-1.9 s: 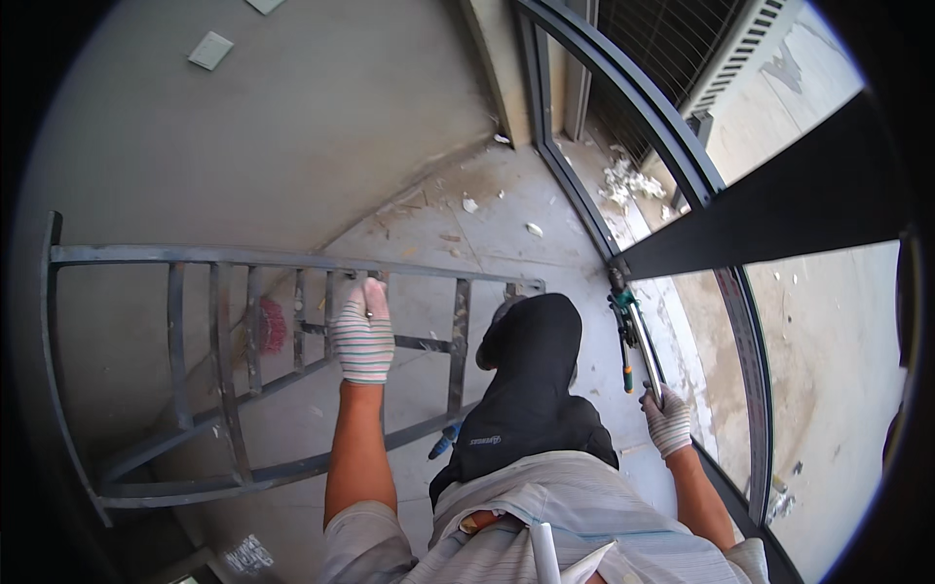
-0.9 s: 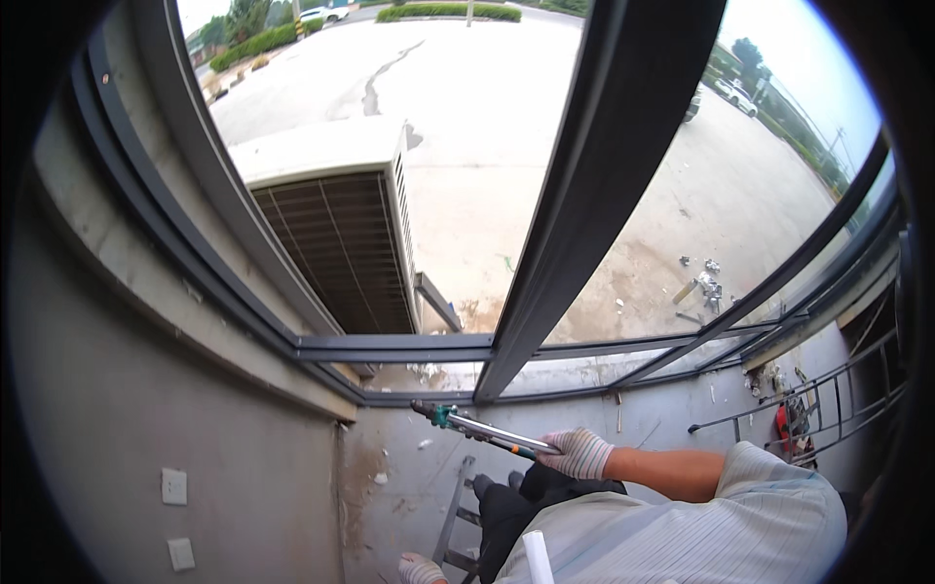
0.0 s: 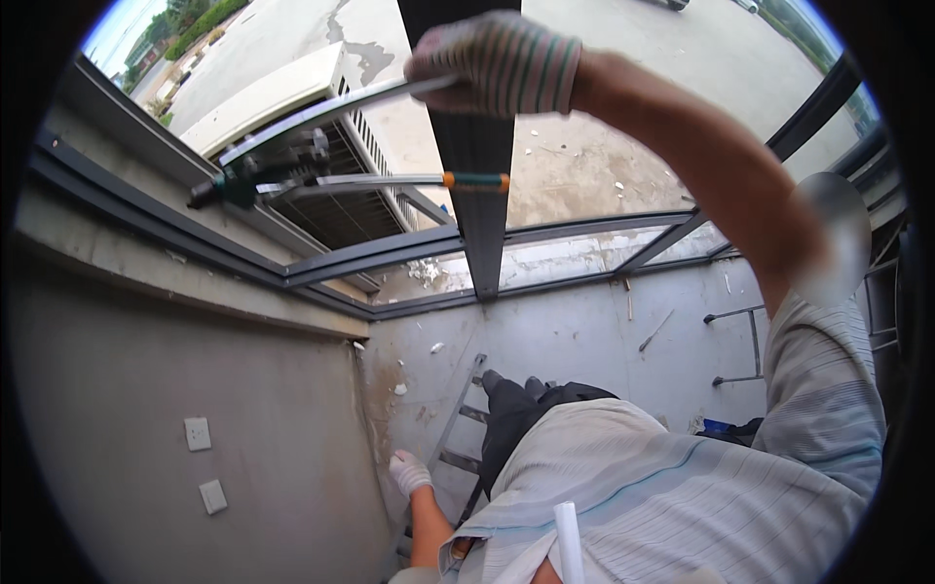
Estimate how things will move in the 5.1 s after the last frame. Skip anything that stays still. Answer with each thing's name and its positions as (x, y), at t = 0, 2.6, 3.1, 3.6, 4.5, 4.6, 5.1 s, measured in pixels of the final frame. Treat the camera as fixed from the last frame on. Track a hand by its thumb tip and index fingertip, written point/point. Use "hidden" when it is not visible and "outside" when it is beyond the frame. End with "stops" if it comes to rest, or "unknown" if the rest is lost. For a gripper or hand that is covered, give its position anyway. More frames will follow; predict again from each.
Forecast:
green long-handled rivet gun: (299, 164) hidden (375, 133) (406, 108) (350, 149) (349, 164) (551, 399)
left hand: (398, 449)/(403, 458) (390, 469)/(397, 474) (384, 499)/(395, 504) (393, 502)/(409, 506) (374, 529)/(396, 533) (370, 531)/(392, 536) (355, 541)/(370, 544)

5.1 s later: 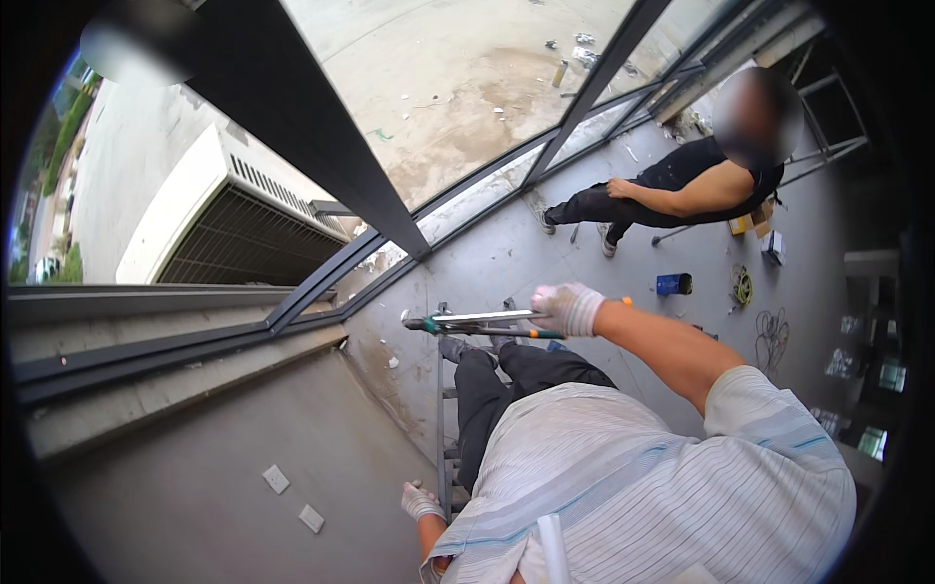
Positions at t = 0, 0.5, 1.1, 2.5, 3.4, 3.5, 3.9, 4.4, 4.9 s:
green long-handled rivet gun: (470, 324) (503, 325) (470, 315) (437, 313) (454, 309) (453, 309) (453, 316) (422, 318) (331, 389)
left hand: (407, 483)/(418, 481) (403, 479)/(414, 477) (386, 450)/(403, 455) (395, 374)/(413, 377) (381, 366)/(411, 356) (383, 368)/(411, 356) (387, 372)/(413, 358) (364, 357)/(392, 360) (393, 383)/(418, 405)
right hand: (535, 322)/(541, 310) (569, 341)/(577, 333) (538, 350)/(550, 343) (517, 365)/(529, 360) (529, 358)/(546, 356) (531, 359)/(547, 355) (541, 362)/(555, 358) (523, 363)/(538, 358) (442, 415)/(461, 403)

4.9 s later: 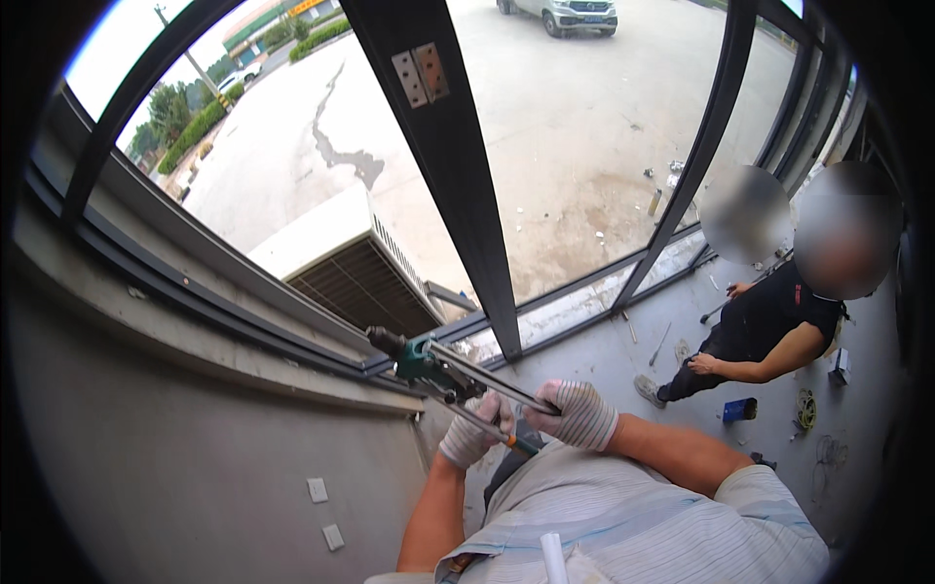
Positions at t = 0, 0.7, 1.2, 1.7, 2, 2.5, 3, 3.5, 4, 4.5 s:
green long-handled rivet gun: (446, 377) (534, 375) (550, 383) (541, 389) (538, 389) (538, 388) (541, 388) (537, 391) stops
left hand: (490, 394)/(502, 422) (482, 437)/(488, 445) (487, 357)/(497, 359) (485, 346)/(488, 335) (468, 345)/(474, 335) (457, 332)/(461, 322) (474, 339)/(461, 334) (481, 356)/(499, 342) (477, 323)/(500, 329) (484, 328)/(500, 339)
right hand: (526, 417)/(542, 412) (639, 373)/(656, 368) (670, 375)/(689, 369) (667, 372)/(689, 365) (664, 368)/(686, 361) (664, 366)/(684, 357) (665, 361)/(683, 351) (666, 361)/(686, 353) (668, 361)/(686, 352) (663, 350)/(683, 337)

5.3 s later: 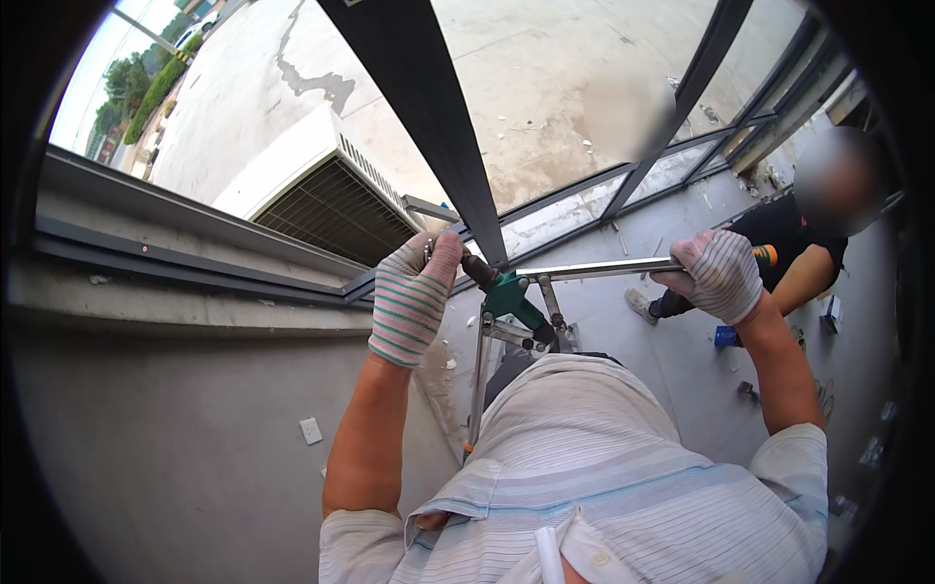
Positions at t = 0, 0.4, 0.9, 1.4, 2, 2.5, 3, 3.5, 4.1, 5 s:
green long-handled rivet gun: (513, 299) (518, 301) (509, 301) (513, 306) (517, 307) (521, 318) (522, 274) (489, 160) outside outside
bunch of metal rivets: (430, 250) (411, 251) (421, 251) (424, 250) (428, 250) hidden hidden hidden hidden hidden
left hand: (452, 235)/(460, 255) (432, 238)/(450, 251) (444, 235)/(459, 250) (450, 233)/(469, 253) (460, 239)/(458, 268) (474, 251)/(464, 287) (420, 329)/(438, 359) (384, 360)/(408, 378) (262, 291)/(295, 305) (171, 224)/(213, 248)
right hand: (659, 278)/(684, 264) (645, 284)/(675, 269) (670, 257)/(689, 260) (668, 258)/(692, 272) (673, 251)/(701, 263) (671, 248)/(695, 264) (663, 255)/(688, 275) (633, 198)/(657, 219) (597, 63)/(620, 94) outside

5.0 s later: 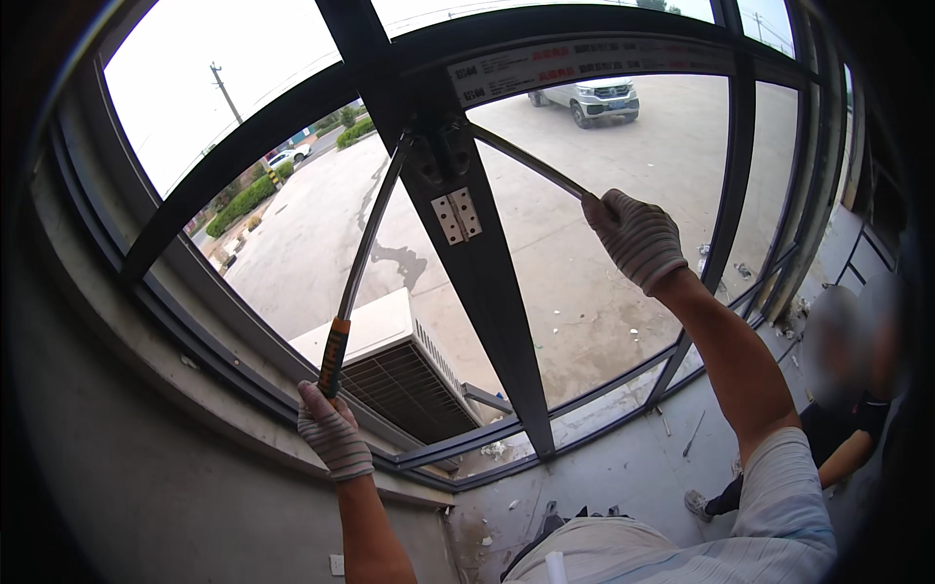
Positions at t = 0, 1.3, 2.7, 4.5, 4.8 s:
green long-handled rivet gun: (438, 149) (429, 94) (119, 151) (367, 401) (408, 385)
left hand: (302, 379)/(329, 406) (124, 313)/(150, 305) (62, 233)/(117, 234) (149, 430)/(177, 414) (250, 416)/(268, 416)
right hand: (587, 199)/(608, 223) (649, 78)/(662, 60) unknown

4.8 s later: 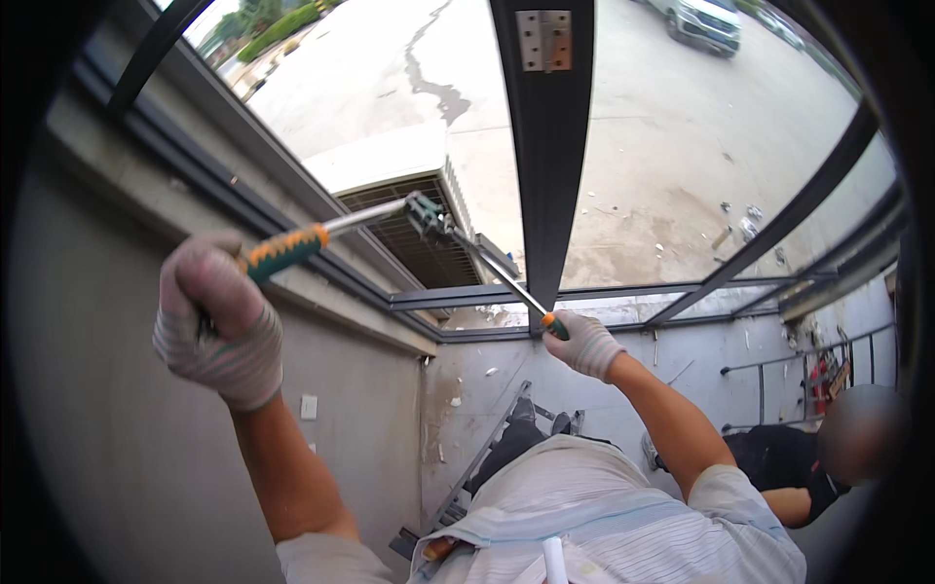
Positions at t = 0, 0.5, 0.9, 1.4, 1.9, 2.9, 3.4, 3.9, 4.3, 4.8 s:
green long-handled rivet gun: (430, 219) (494, 233) (495, 295) (496, 335) (492, 342) (487, 336) (510, 363) (516, 401) stops
left hand: (197, 244)/(228, 241) (234, 349)/(254, 346) (301, 359)/(319, 359) (355, 381)/(373, 387) (361, 395)/(378, 398) (458, 423)/(474, 435) (391, 413)/(406, 428) (453, 452)/(461, 470) (456, 368)/(472, 387) (454, 362)/(478, 373)
right hand: (546, 335)/(552, 324) (560, 347)/(572, 361) (607, 348)/(614, 346) (602, 356)/(604, 356) (598, 373)/(598, 362) (581, 402)/(578, 388) (627, 386)/(622, 364) (643, 431)/(632, 414) (646, 434)/(636, 415) (648, 438)/(637, 421)

